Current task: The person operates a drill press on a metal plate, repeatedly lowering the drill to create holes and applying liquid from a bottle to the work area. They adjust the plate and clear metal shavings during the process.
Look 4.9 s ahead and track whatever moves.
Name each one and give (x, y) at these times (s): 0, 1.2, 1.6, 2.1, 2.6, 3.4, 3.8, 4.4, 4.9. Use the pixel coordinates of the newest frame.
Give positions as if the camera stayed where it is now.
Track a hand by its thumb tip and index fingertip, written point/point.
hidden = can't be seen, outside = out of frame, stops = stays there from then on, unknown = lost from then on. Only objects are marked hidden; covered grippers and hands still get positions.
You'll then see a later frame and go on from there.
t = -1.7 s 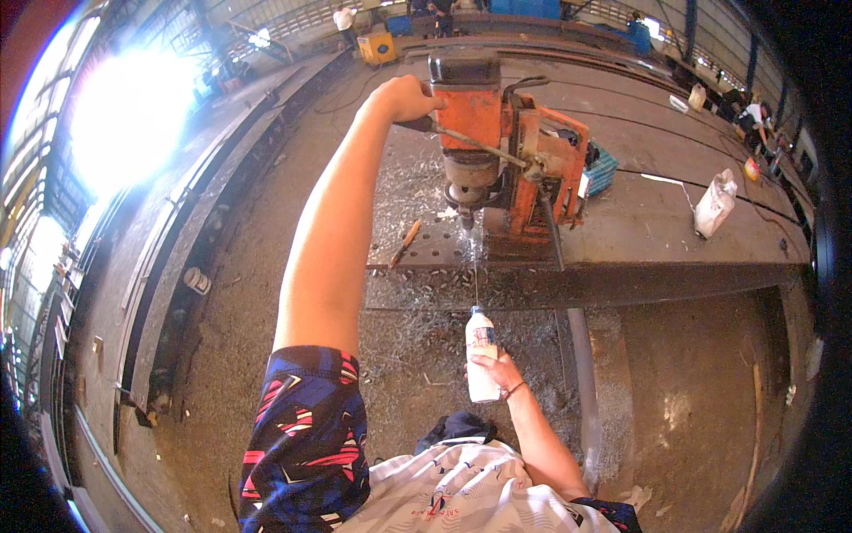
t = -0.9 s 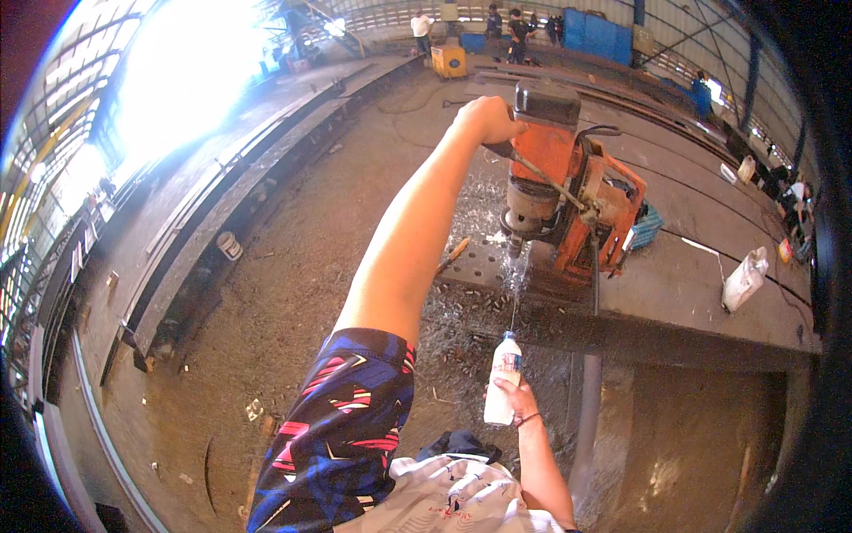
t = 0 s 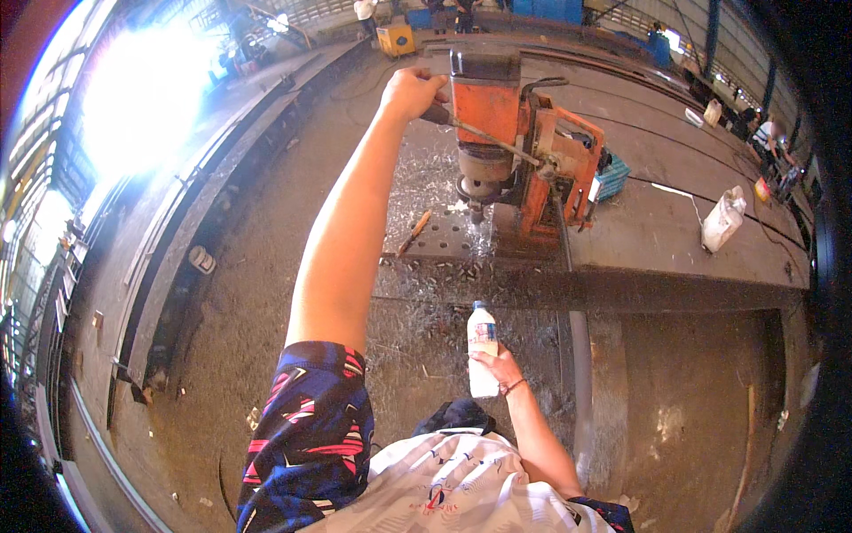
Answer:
plastic bottle of white coolant: (482, 352) (479, 326) (476, 325) (478, 320) (476, 282) (464, 310) (463, 310) (459, 315) (454, 318)
drill press feed lever: (486, 137) (520, 124) (528, 121) (491, 140) (489, 138) (504, 139) (502, 149) (500, 141) (499, 142)
left hand: (445, 79)/(435, 87) (492, 17)/(491, 44) (531, 11)/(527, 36) (424, 84)/(437, 88) (484, 300)/(472, 284) (469, 307)/(476, 313) (468, 300)/(478, 313) (462, 302)/(474, 316) (458, 305)/(472, 317)
right hand: (473, 355)/(476, 343) (472, 325)/(471, 323) (468, 325)/(467, 323) (467, 323)/(471, 314) (489, 275)/(475, 271) (384, 104)/(399, 114) (378, 125)/(402, 123) stops

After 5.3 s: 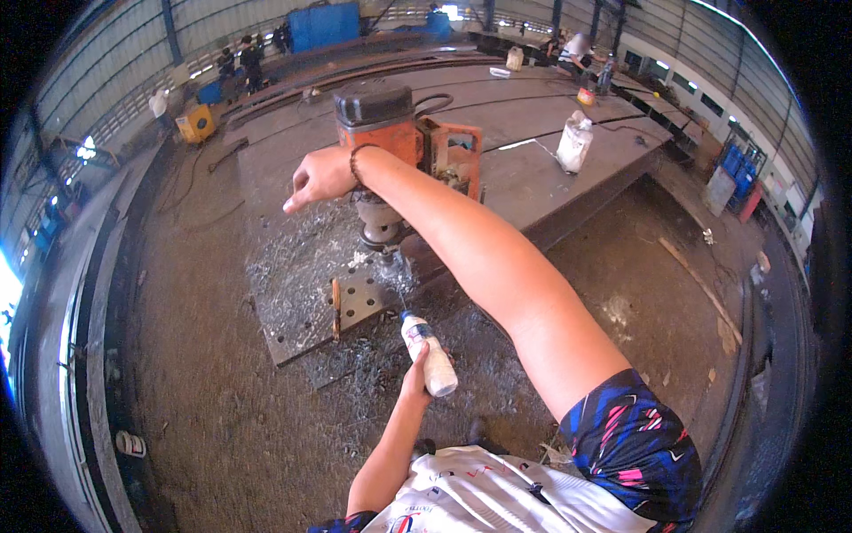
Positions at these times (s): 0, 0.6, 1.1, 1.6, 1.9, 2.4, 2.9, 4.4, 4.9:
drill press feed lever: (391, 181) (389, 183) (390, 181) (382, 182) (378, 190) (382, 192) (381, 195) (371, 203) (367, 206)
right hand: (288, 214)/(305, 198) (293, 206)/(309, 191) (300, 206)/(315, 194) (293, 194)/(306, 185) (293, 179)/(308, 173) (298, 195)/(315, 189) (304, 201)/(318, 200) (305, 208)/(318, 205) (304, 211)/(317, 207)

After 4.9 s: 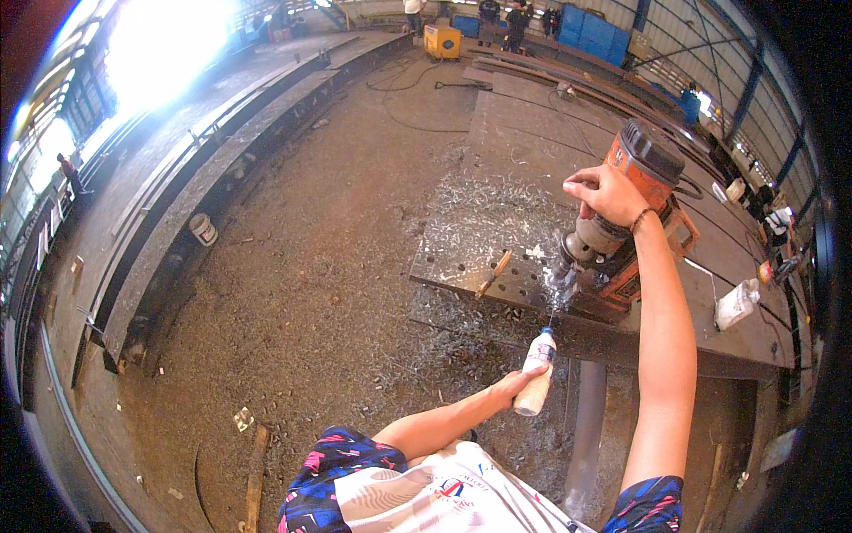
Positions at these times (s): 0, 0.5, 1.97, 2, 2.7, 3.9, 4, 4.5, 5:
plastic bottle of white coolant: (535, 373) (535, 372) (584, 359) (583, 361) (554, 387) stops
drill press feed lever: (620, 227) (617, 228) (663, 250) (663, 250) (616, 222) (626, 231) (627, 230) (621, 229) (613, 225)
left hand: (546, 365)/(546, 378) (546, 366)/(546, 378) (642, 268)/(635, 240) (649, 248)/(638, 221) (604, 172)/(557, 181) (608, 195)/(567, 202) (610, 197)/(569, 203) (602, 191)/(561, 181) (593, 193)/(556, 184)
right hand: (567, 186)/(571, 192) (566, 187)/(570, 192) (582, 369)/(573, 355) (581, 370)/(573, 356) (547, 390)/(545, 382) stops

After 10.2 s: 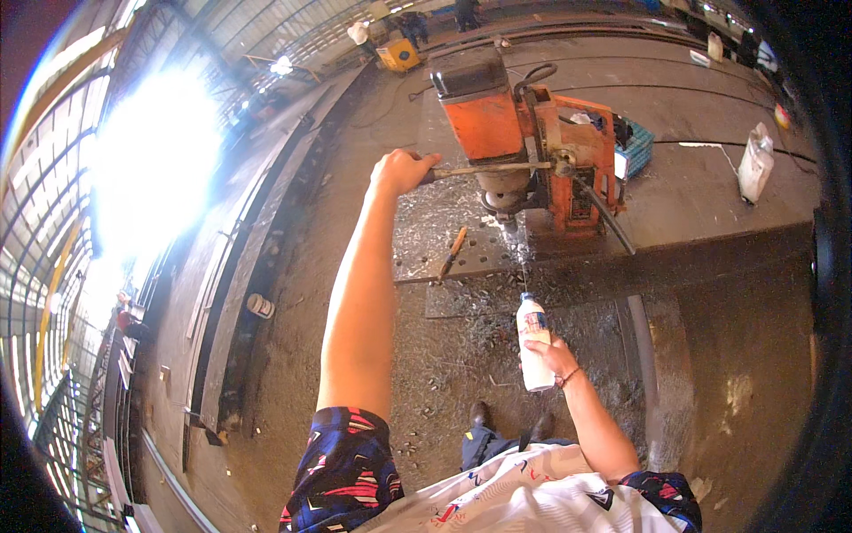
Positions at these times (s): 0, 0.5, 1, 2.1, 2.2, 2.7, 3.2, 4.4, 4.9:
drill press feed lever: (489, 168) (490, 168) (520, 130) (483, 171) (484, 170) (486, 170) (489, 170) stops
left hand: (440, 158)/(418, 165) (437, 155)/(420, 166) (430, 37)/(445, 57) (405, 157)/(413, 154) (406, 157)/(415, 152) (404, 160)/(412, 152) (407, 163)/(415, 155) (444, 141)/(428, 159) (442, 150)/(428, 162)
right hand: (527, 345)/(525, 338) (525, 347)/(525, 341) (522, 344)/(521, 337) (515, 338)/(513, 335) (513, 339)/(513, 334) stops

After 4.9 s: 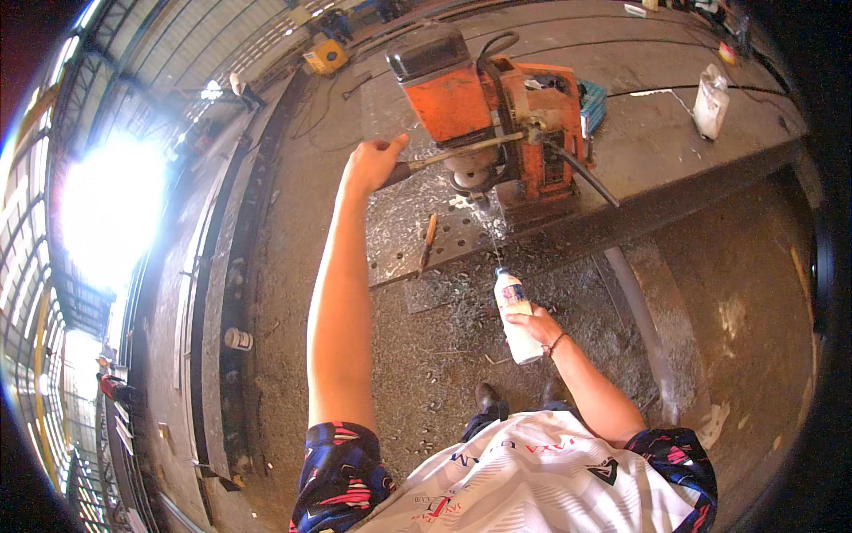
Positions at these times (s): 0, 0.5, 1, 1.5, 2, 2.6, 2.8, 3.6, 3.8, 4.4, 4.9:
plastic bottle of white coolant: (516, 317) (520, 314) (517, 312) (525, 307) (534, 316) (526, 317) (527, 316) stops
left hand: (406, 137)/(389, 153) (407, 139)/(390, 154) (406, 143)/(391, 158) (408, 152)/(391, 158) (409, 142)/(388, 161) (408, 149)/(387, 168) (404, 150)/(383, 168) (369, 121)/(363, 157) (389, 139)/(371, 165) (386, 150)/(377, 174) (384, 153)/(372, 174)
right hand: (508, 319)/(506, 314) (511, 317)/(510, 309) (513, 319)/(510, 309) (524, 313)/(517, 305) (525, 316)/(520, 313) (519, 320)/(515, 314) (519, 320)/(516, 314) (521, 322)/(517, 315) (522, 323)/(519, 316) (528, 318)/(526, 313) (525, 320)/(523, 311)

